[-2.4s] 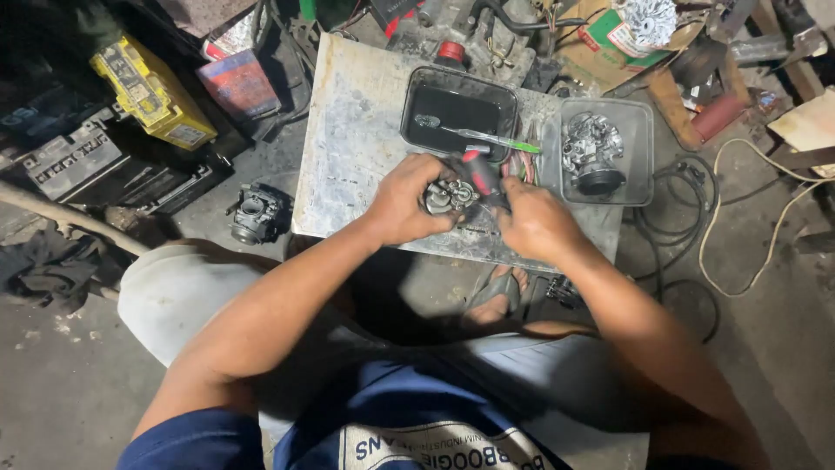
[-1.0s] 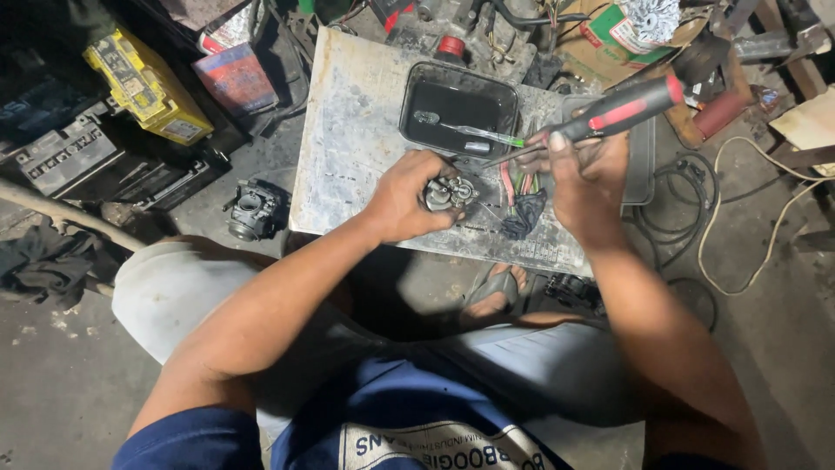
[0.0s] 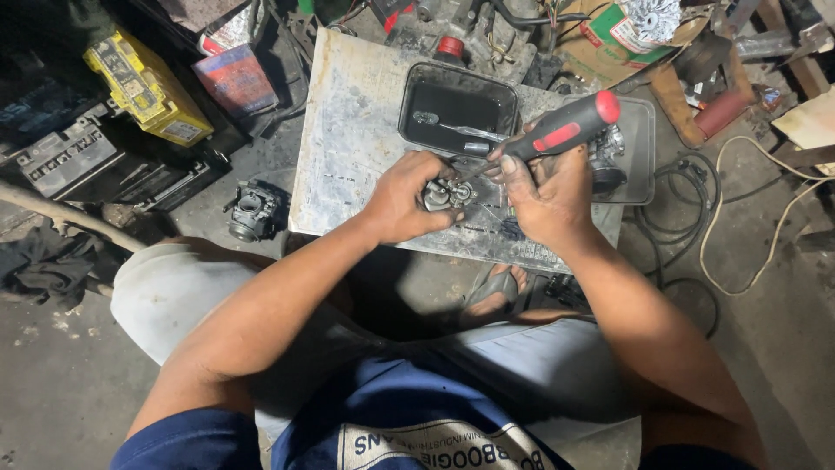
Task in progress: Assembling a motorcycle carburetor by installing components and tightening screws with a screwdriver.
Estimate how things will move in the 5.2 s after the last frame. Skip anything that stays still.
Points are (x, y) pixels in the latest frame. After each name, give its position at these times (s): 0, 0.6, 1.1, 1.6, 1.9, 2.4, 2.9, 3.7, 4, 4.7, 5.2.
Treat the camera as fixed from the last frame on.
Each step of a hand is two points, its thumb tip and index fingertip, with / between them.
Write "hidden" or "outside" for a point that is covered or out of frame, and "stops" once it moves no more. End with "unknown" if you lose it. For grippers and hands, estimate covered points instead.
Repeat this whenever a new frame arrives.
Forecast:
red and black screwdriver: (541, 140) (529, 149) (521, 145) (517, 143) (517, 147) (512, 148) (513, 152) (510, 152) (510, 147) (512, 149) (527, 139)
right hand: (511, 161)/(514, 140) (497, 172)/(509, 149) (483, 170)/(578, 95) (526, 163)/(574, 101) (496, 161)/(560, 98) (494, 164)/(544, 104) (491, 169)/(547, 106) (520, 166)/(538, 107) (487, 155)/(540, 97) (468, 143)/(524, 94) (501, 143)/(539, 90)

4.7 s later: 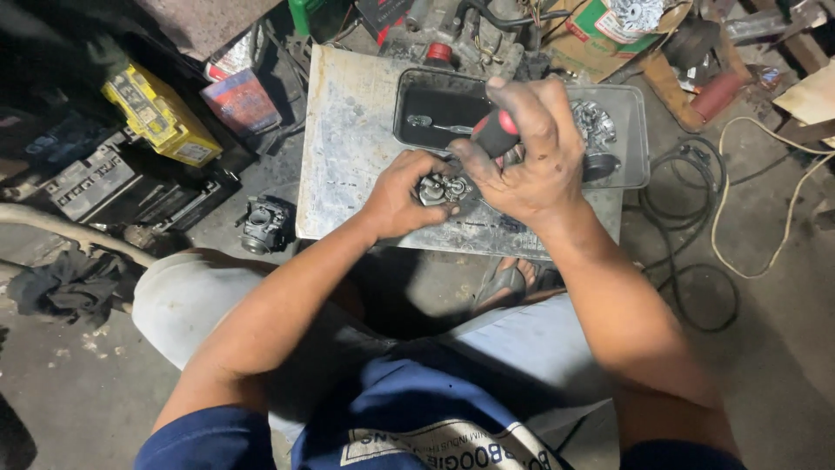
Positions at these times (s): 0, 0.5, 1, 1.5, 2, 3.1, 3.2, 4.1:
red and black screwdriver: (491, 137) (502, 125) (510, 124) (507, 123) (502, 130) (506, 144) (505, 152) (499, 150)
right hand: (450, 136)/(495, 83) (479, 132)/(507, 78) (494, 136)/(522, 76) (496, 147)/(518, 76) (464, 139)/(512, 83) (480, 157)/(521, 88) (476, 166)/(514, 98) (480, 168)/(505, 100)

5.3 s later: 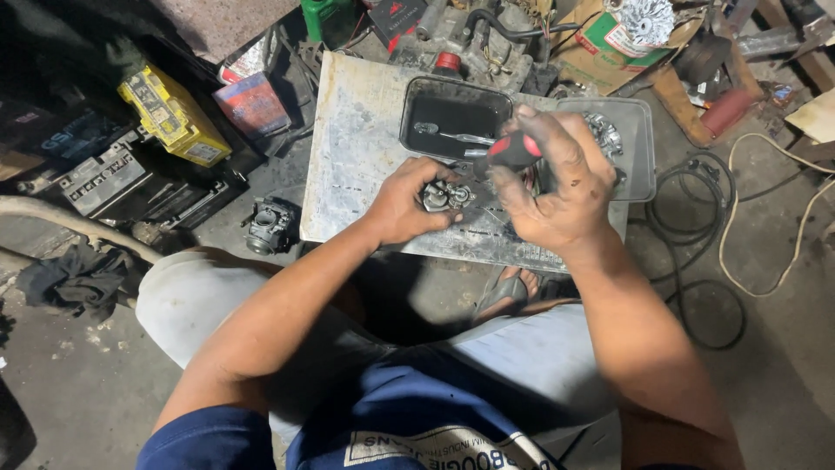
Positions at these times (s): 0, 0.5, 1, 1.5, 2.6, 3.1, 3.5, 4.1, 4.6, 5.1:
right hand: (494, 162)/(522, 110) (508, 167)/(526, 100) (516, 172)/(528, 95) (499, 172)/(520, 94) (487, 177)/(516, 111) (483, 175)/(509, 107) (500, 167)/(516, 101) (495, 162)/(510, 110) (502, 176)/(513, 102) (477, 180)/(509, 110)

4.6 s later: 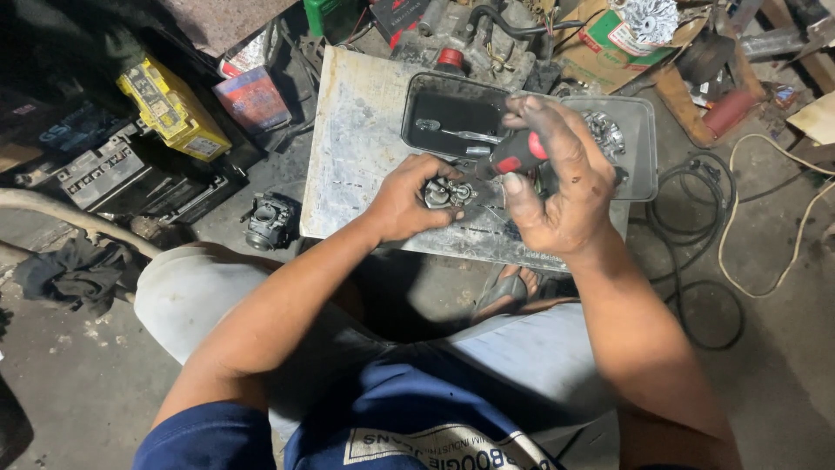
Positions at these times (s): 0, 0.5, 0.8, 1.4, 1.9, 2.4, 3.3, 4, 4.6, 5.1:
right hand: (506, 174)/(519, 99) (481, 178)/(514, 107) (505, 169)/(524, 99) (491, 169)/(515, 103) (503, 173)/(522, 103) (513, 175)/(519, 110) (478, 179)/(513, 109) (481, 174)/(520, 97) (473, 167)/(515, 110) (490, 164)/(515, 102)

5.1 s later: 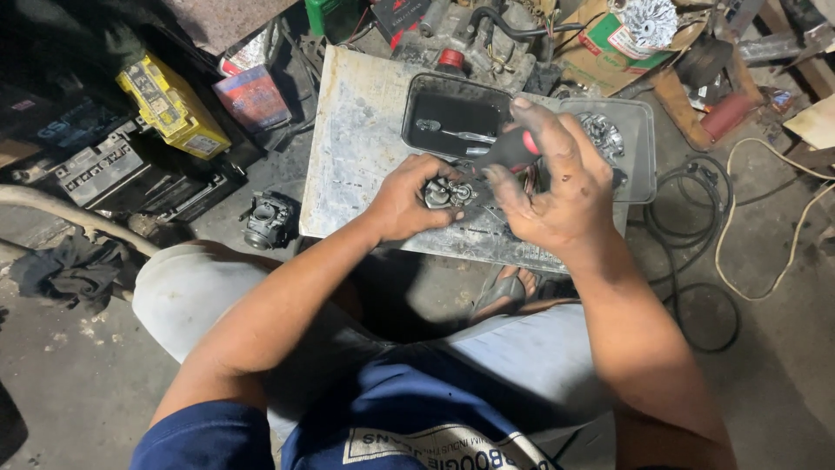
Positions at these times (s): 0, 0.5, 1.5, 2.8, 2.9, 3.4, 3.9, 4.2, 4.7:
red and black screwdriver: (506, 153) (511, 149) (504, 147) (494, 136) (503, 136) (520, 154) (518, 155) (518, 155) (499, 176)
right hand: (492, 165)/(518, 103) (496, 165)/(535, 97) (480, 159)/(518, 104) (471, 160)/(497, 114) (473, 158)/(501, 112) (494, 178)/(514, 130) (493, 176)/(515, 129) (491, 178)/(514, 132) (472, 200)/(506, 150)

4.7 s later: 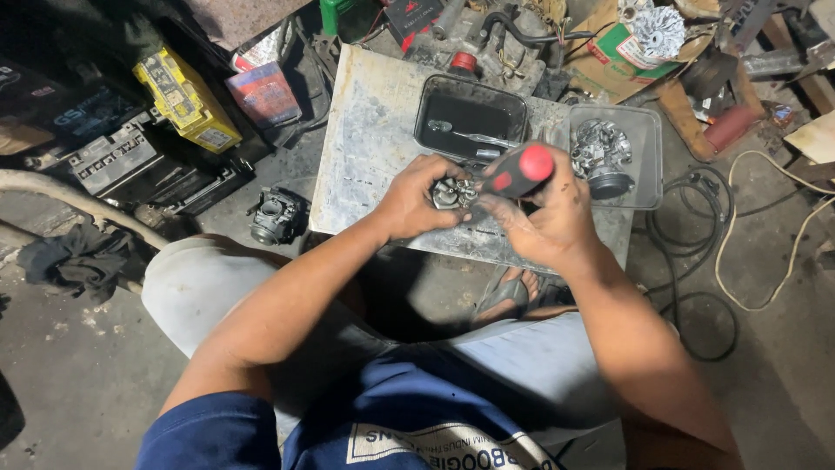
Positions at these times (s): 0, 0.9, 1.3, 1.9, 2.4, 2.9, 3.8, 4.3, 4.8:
red and black screwdriver: (510, 178) (505, 180) (502, 184) (502, 184) (507, 167) (518, 174) (526, 173) (520, 178) (512, 186)
right hand: (482, 200)/(518, 152) (488, 197)/(525, 146) (475, 204)/(511, 147) (480, 202)/(509, 144) (494, 180)/(513, 124) (497, 185)/(518, 130) (520, 188)/(514, 138) (503, 191)/(526, 136) (501, 208)/(511, 141)

